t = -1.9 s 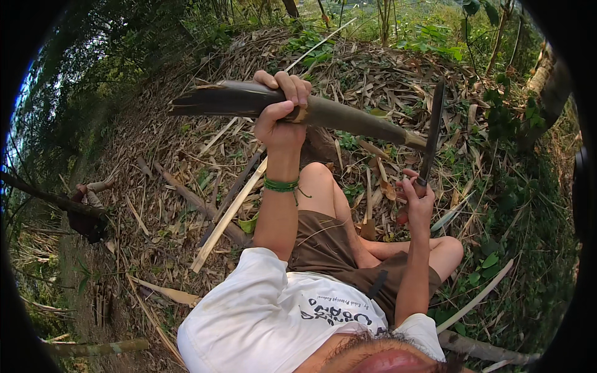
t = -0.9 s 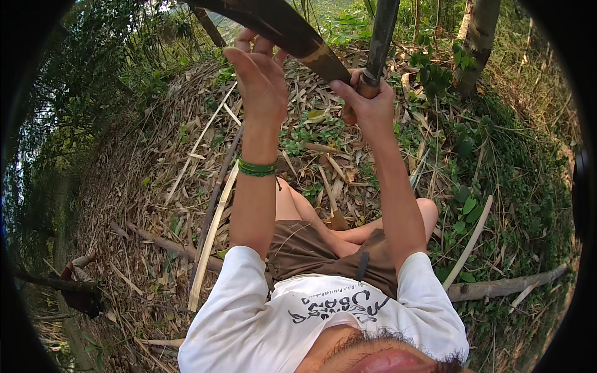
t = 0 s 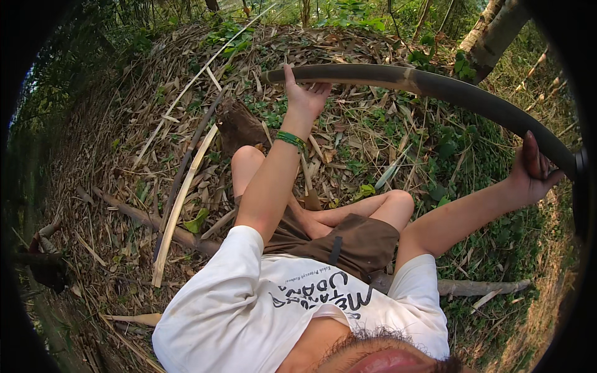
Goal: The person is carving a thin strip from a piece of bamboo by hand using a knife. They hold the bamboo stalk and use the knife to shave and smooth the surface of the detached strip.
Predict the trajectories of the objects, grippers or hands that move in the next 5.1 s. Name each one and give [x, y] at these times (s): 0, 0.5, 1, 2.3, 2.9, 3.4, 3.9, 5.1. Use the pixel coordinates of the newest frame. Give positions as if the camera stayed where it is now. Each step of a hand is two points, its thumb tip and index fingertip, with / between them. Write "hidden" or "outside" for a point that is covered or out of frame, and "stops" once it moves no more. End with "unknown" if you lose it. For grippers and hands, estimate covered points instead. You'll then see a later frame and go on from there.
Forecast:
dark split bamboo stalk: [410, 80] [307, 52] [286, 11] [399, 98] [400, 100] [402, 103] [401, 105] [400, 112]
large knife with wooden handle: hidden [444, 121] [403, 105] [488, 129] [498, 139] [496, 139] [496, 140] [484, 127]
left hand: [283, 66]/[312, 76] [130, 50]/[144, 52] [309, 7]/[292, 8] [394, 105]/[372, 88] [392, 106]/[368, 89] [392, 106]/[372, 91] [387, 103]/[371, 91] [385, 102]/[371, 98]
right hand: [559, 168]/[552, 165] [433, 104]/[427, 108] [386, 120]/[381, 135] [465, 225]/[444, 208] [474, 232]/[449, 214] [473, 227]/[449, 209] [482, 225]/[453, 209] [466, 219]/[445, 207]

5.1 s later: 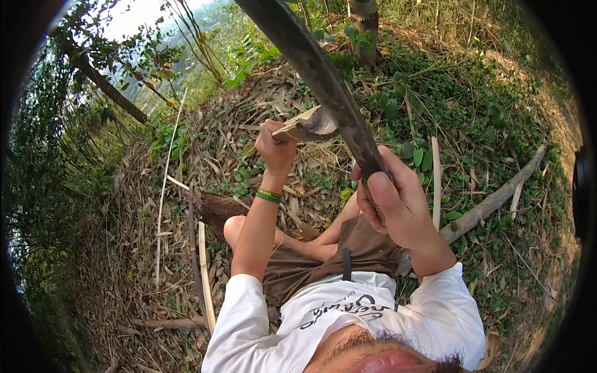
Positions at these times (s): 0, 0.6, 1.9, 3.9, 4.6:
dark split bamboo stalk: [310, 124] [315, 123] [321, 116] [290, 66] hidden
large knife with wooden handle: [336, 98] [347, 97] [351, 86] [319, 35] [304, 52]
left hand: [294, 125]/[281, 131] [301, 126]/[285, 130] [307, 122]/[288, 125] unknown
right hand: [370, 178]/[359, 178] [372, 170]/[362, 175] [387, 158]/[375, 174] [351, 79]/[353, 107] [322, 83]/[329, 105]

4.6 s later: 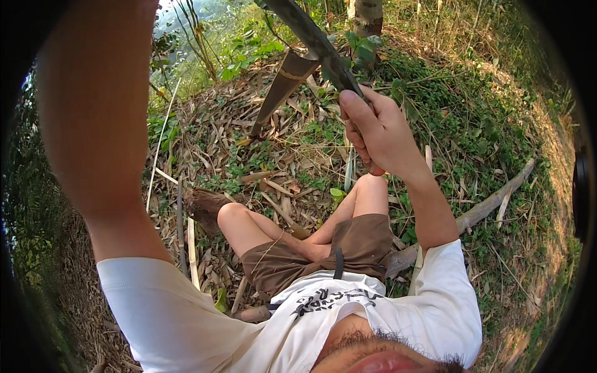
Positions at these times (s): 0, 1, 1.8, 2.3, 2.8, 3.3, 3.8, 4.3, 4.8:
dark split bamboo stalk: hidden [276, 64] [237, 81] [263, 56] [220, 78] [232, 90] [240, 86] [249, 82] [244, 71]
large knife with wooden handle: [326, 54] [304, 52] [246, 78] [264, 103] [245, 101] [261, 93] [257, 103] [263, 102] [241, 97]
right hand: [342, 88]/[343, 110] [317, 87]/[322, 112] [254, 125]/[269, 118] [265, 130]/[272, 129] [244, 126]/[262, 129] [270, 123]/[277, 118] [258, 123]/[263, 124] [281, 128]/[283, 127] [226, 118]/[226, 137]

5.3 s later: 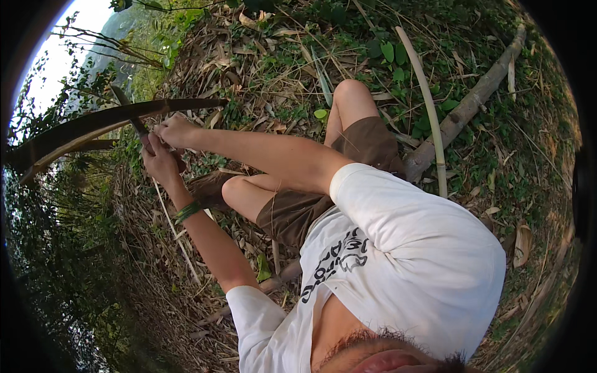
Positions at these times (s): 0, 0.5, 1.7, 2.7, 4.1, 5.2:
dark split bamboo stalk: [110, 118] [162, 111] [159, 103] [185, 114] [197, 120] [198, 118]
left hand: [147, 141]/[151, 146] [135, 123]/[142, 132] [140, 105]/[145, 109] [141, 107]/[146, 112] [137, 112]/[142, 117] [137, 112]/[143, 118]
right hand: [153, 139]/[157, 144] [254, 127]/[256, 129] [226, 255]/[209, 254] [201, 222]/[189, 223] [231, 287]/[222, 293] [222, 280]/[212, 282]

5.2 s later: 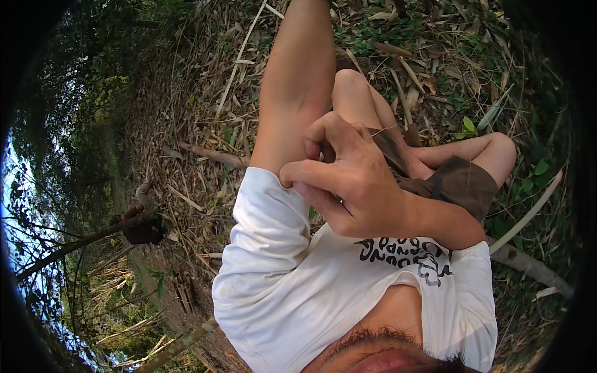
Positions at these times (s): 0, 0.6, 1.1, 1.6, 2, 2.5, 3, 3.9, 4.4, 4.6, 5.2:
dark split bamboo stalk: [400, 8] [397, 7] [395, 3] [396, 1] [394, 3] outside outside outside hidden outside outside
right hand: [306, 184]/[294, 177] [315, 137]/[301, 133] [322, 101]/[315, 94] [326, 107]/[318, 99] [317, 177]/[302, 168] [310, 174]/[273, 127] outside unknown

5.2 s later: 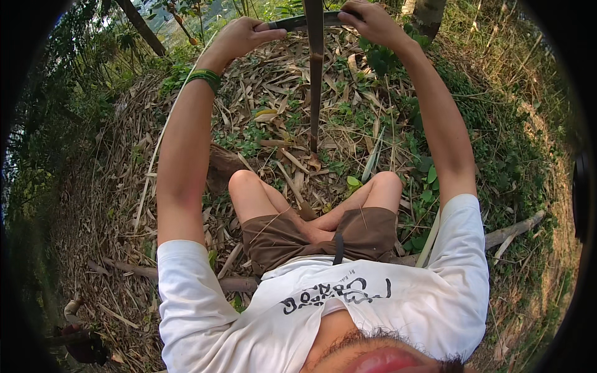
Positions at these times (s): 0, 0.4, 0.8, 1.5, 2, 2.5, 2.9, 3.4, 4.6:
dark split bamboo stalk: [316, 58] [337, 68] [340, 74] [339, 57] [346, 67] [357, 91] [339, 85] [379, 77] [312, 111]
large knife with wooden handle: [298, 22] [321, 41] [324, 51] [320, 15] [330, 97] [334, 108] [325, 107] [354, 111] [322, 131]
left hand: [290, 33]/[257, 39] [308, 55]/[275, 59] [309, 61]/[274, 65] [297, 38]/[257, 41] [318, 111]/[296, 112] [337, 119]/[321, 130] [325, 118]/[316, 130] [302, 99]/[300, 97] outside
right hand: [350, 12]/[353, 11] [363, 37]/[365, 31] [362, 48]/[367, 41] [373, 17]/[374, 14] [364, 39]/[360, 38] outside/[369, 15] [347, 32]/[370, 33] [340, 121]/[334, 130] [320, 150]/[325, 151]

